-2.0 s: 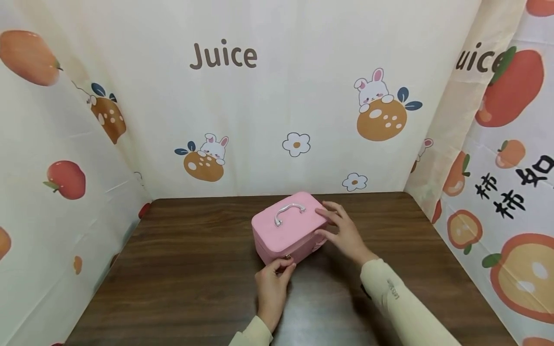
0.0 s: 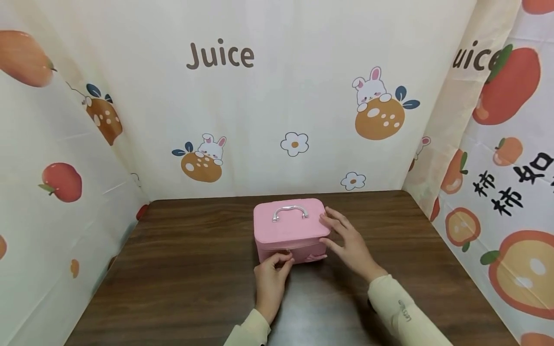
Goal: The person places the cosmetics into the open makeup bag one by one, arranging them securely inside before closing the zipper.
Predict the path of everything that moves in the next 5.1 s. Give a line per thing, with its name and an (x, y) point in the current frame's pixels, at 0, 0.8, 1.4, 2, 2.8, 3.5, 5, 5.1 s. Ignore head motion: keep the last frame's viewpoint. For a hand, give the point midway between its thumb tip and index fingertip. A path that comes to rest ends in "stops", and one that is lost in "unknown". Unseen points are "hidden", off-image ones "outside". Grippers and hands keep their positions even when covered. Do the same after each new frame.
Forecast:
left hand: (293, 260) (297, 260) (307, 265) (296, 263) (320, 272) (295, 269) (300, 267) (302, 267)
right hand: (319, 231) (320, 235) (320, 237) (315, 244) (314, 244) (309, 244) (313, 240) (312, 240)

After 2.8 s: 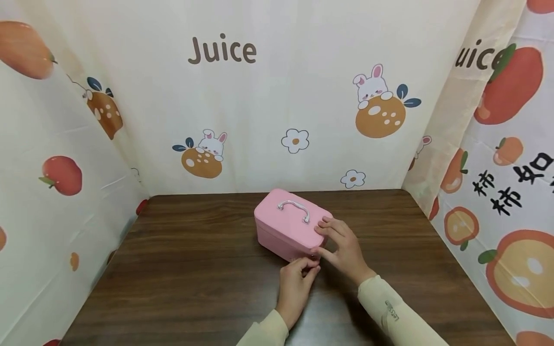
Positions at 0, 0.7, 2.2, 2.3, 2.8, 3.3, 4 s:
pink makeup bag with silver handle: (293, 227) (298, 226) (301, 224) stops
left hand: (319, 269) (295, 265) (300, 264) (302, 263) (313, 265) (300, 262) (306, 265)

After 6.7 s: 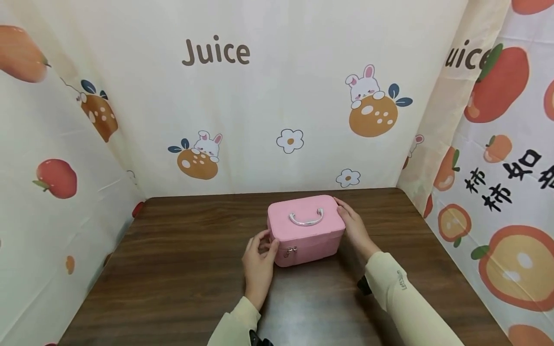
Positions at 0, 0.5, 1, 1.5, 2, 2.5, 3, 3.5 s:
pink makeup bag with silver handle: (306, 230) (305, 229) (300, 229) (298, 231) (298, 231) (298, 232) (295, 232) (294, 231)
left hand: (273, 237) (274, 231) (263, 212) (274, 237) (293, 240) (275, 228) (265, 220) (268, 238)
right hand: (337, 202) (337, 205) (335, 223) (335, 205) (314, 207) (317, 217) (329, 204) (318, 196)

